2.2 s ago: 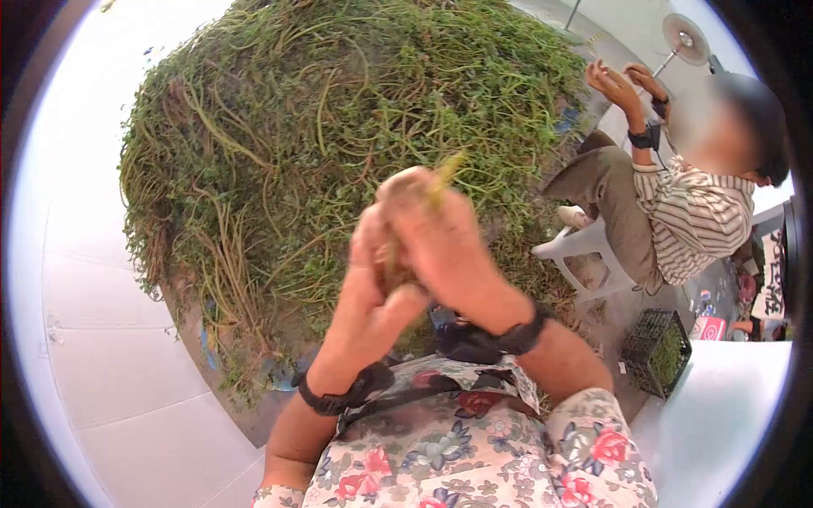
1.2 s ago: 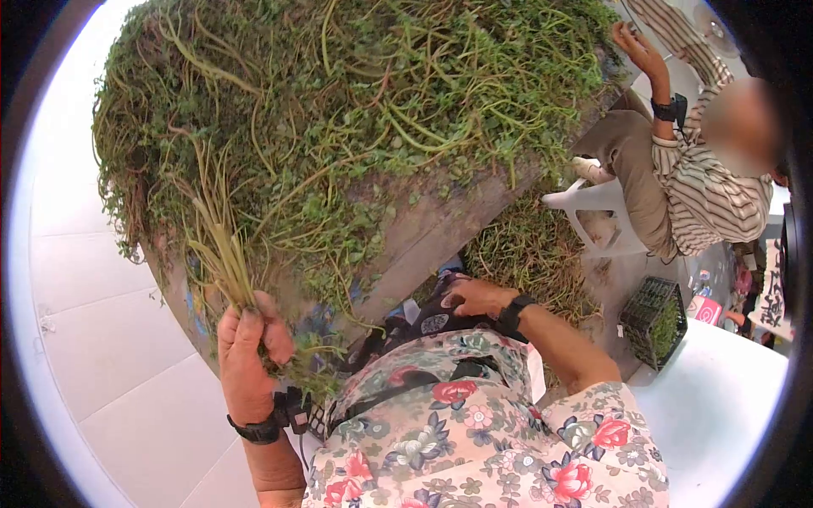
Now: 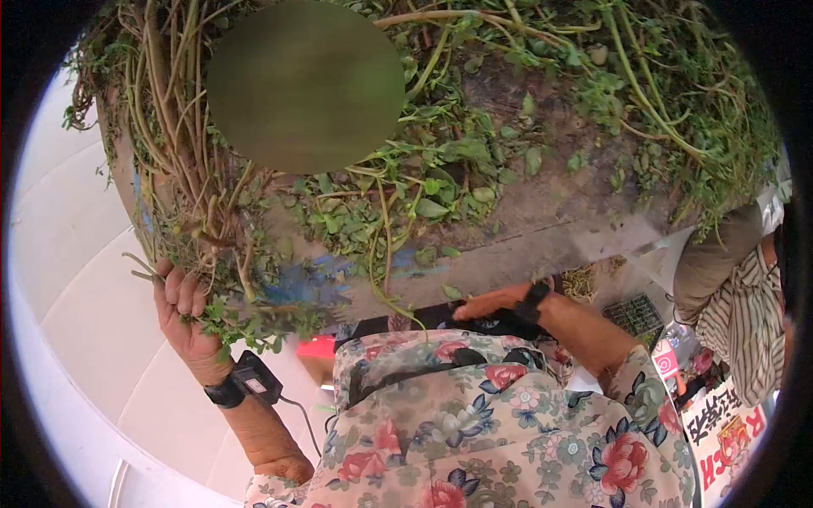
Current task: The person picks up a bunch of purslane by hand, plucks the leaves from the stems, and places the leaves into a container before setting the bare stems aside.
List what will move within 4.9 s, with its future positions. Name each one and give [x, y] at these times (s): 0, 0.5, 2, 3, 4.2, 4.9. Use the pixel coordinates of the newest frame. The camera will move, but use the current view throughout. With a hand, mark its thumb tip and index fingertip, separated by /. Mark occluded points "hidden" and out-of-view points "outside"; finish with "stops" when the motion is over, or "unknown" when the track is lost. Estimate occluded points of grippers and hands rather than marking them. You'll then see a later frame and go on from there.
bunch of purslane: [197, 298] [206, 296] [212, 336] [224, 337] [223, 338] [212, 338]
left hand: [155, 277]/[162, 265] [169, 279]/[184, 295] [178, 323]/[183, 315] [186, 336]/[195, 317] [203, 341]/[212, 319] [205, 341]/[212, 319]
right hand: [464, 327]/[456, 311] [468, 332]/[458, 316] [467, 284]/[458, 270] [351, 344]/[308, 336] [575, 232]/[570, 171] [530, 106]/[501, 18]

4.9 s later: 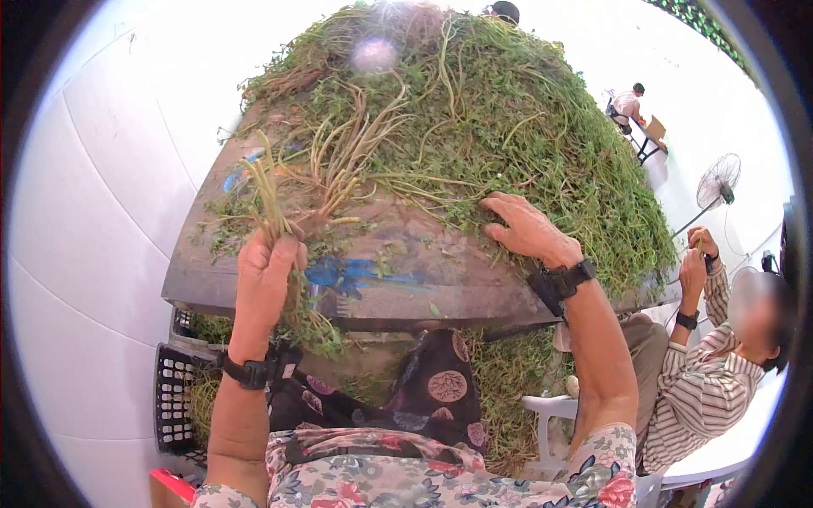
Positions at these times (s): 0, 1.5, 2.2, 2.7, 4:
bunch of purslane: [282, 248] [284, 253] [268, 259] [278, 262] [288, 262]
left hand: [292, 235]/[300, 238] [290, 237]/[297, 237] [275, 235]/[292, 241] [276, 233]/[284, 240] [283, 234]/[291, 236]
right hand: [494, 229]/[490, 201] [572, 258]/[567, 251] [322, 277]/[322, 277] [462, 256]/[454, 228] [557, 373]/[559, 361]

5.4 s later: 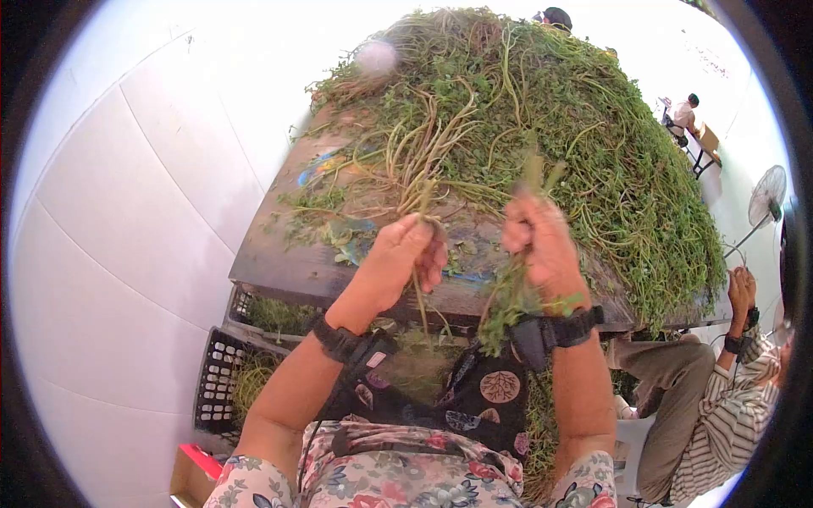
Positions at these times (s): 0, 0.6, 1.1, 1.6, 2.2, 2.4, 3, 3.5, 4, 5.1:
bunch of purslane: [523, 248] [537, 201] [521, 152] [510, 164] [490, 171] [489, 171] [497, 162] [502, 159] [502, 166] [494, 163]
left hand: [431, 222]/[439, 242] [445, 239]/[450, 260] [432, 224]/[450, 236] [425, 219]/[431, 225] [444, 200]/[448, 208] [443, 196]/[450, 206] [446, 197]/[443, 208] [442, 205]/[446, 214] [433, 190]/[454, 206] [443, 193]/[443, 197]
right hand: [522, 192]/[519, 202] [549, 149]/[542, 146] [530, 99]/[520, 101] [524, 115]/[508, 113] [501, 118]/[486, 121] [499, 118]/[485, 122] [513, 112]/[495, 120] [521, 112]/[507, 117] [523, 114]/[509, 115] [511, 117]/[497, 121]

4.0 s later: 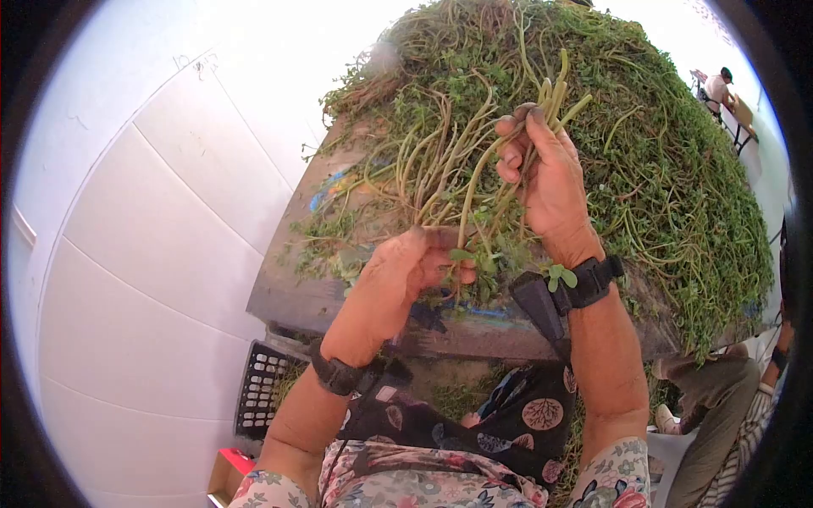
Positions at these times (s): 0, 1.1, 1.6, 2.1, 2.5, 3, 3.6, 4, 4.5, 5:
bunch of purslane: [518, 182] [507, 179] [511, 182] [515, 184] [511, 186] [521, 185] [515, 181] [541, 187] [537, 189] [556, 193]
left hand: [427, 227]/[460, 238] [442, 227]/[448, 226] [453, 259]/[462, 274] [431, 256]/[426, 232] [429, 267]/[426, 258] [403, 258]/[420, 261] [457, 254]/[473, 261] [452, 310]/[457, 304] [446, 258]/[454, 244] [468, 266]/[473, 260]
right hand: [539, 112]/[522, 114] [522, 117]/[506, 124] [525, 119]/[509, 120] [531, 117]/[519, 123] [528, 120]/[514, 125] [538, 121]/[529, 123] [532, 117]/[517, 124] [568, 119]/[556, 118] [568, 119]/[556, 121] [584, 107]/[581, 123]

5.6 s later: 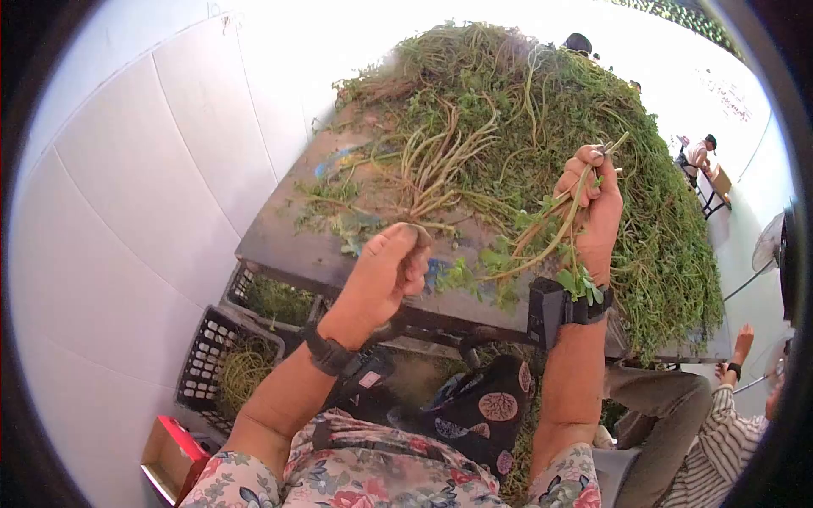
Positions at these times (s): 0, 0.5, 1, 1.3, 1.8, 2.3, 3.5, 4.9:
bunch of purslane: [559, 222] [496, 278] [483, 293] [481, 312] [483, 328] [499, 330] [490, 316] [463, 321]
left hand: [412, 227]/[421, 243] [450, 272]/[465, 279] [454, 304]/[450, 301] [441, 313]/[438, 309] [432, 332]/[434, 327] [395, 337]/[399, 344] [427, 336]/[434, 351] [437, 348]/[436, 356]
right hand: [608, 148]/[601, 160] [537, 208]/[520, 202] [522, 229]/[508, 221] [529, 248]/[514, 243] [537, 259]/[522, 253] [560, 267]/[548, 260] [525, 275]/[512, 273] [483, 290]/[471, 285]

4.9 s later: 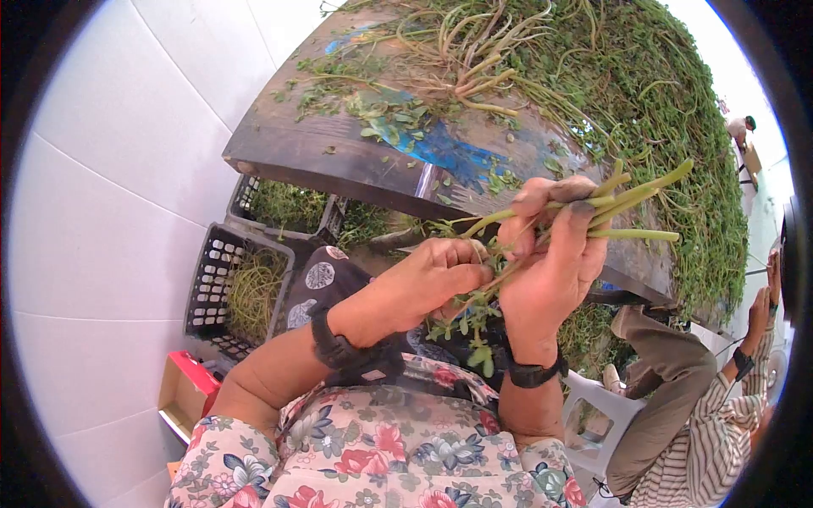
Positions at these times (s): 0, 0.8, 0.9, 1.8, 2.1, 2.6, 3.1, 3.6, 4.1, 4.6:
bunch of purslane: [546, 241] [562, 228] [560, 228] [567, 224] [571, 223] [570, 225] [567, 222] [556, 216] [545, 220] [561, 237]
left hand: [492, 272]/[487, 282] [484, 268]/[493, 272] [489, 253]/[496, 264] [524, 253]/[523, 269] [488, 239]/[493, 251] [515, 279]/[517, 283] [491, 288]/[484, 300] [496, 313]/[476, 316] [463, 346]/[462, 358] [494, 267]/[500, 276]
right hand: [580, 202]/[560, 191] [616, 183]/[602, 181] [608, 182]/[594, 179] [601, 179]/[582, 179] [608, 176]/[589, 177] [609, 177]/[587, 180] [599, 180]/[584, 174] [578, 168]/[562, 165] [579, 158]/[563, 165] [608, 188]/[582, 203]

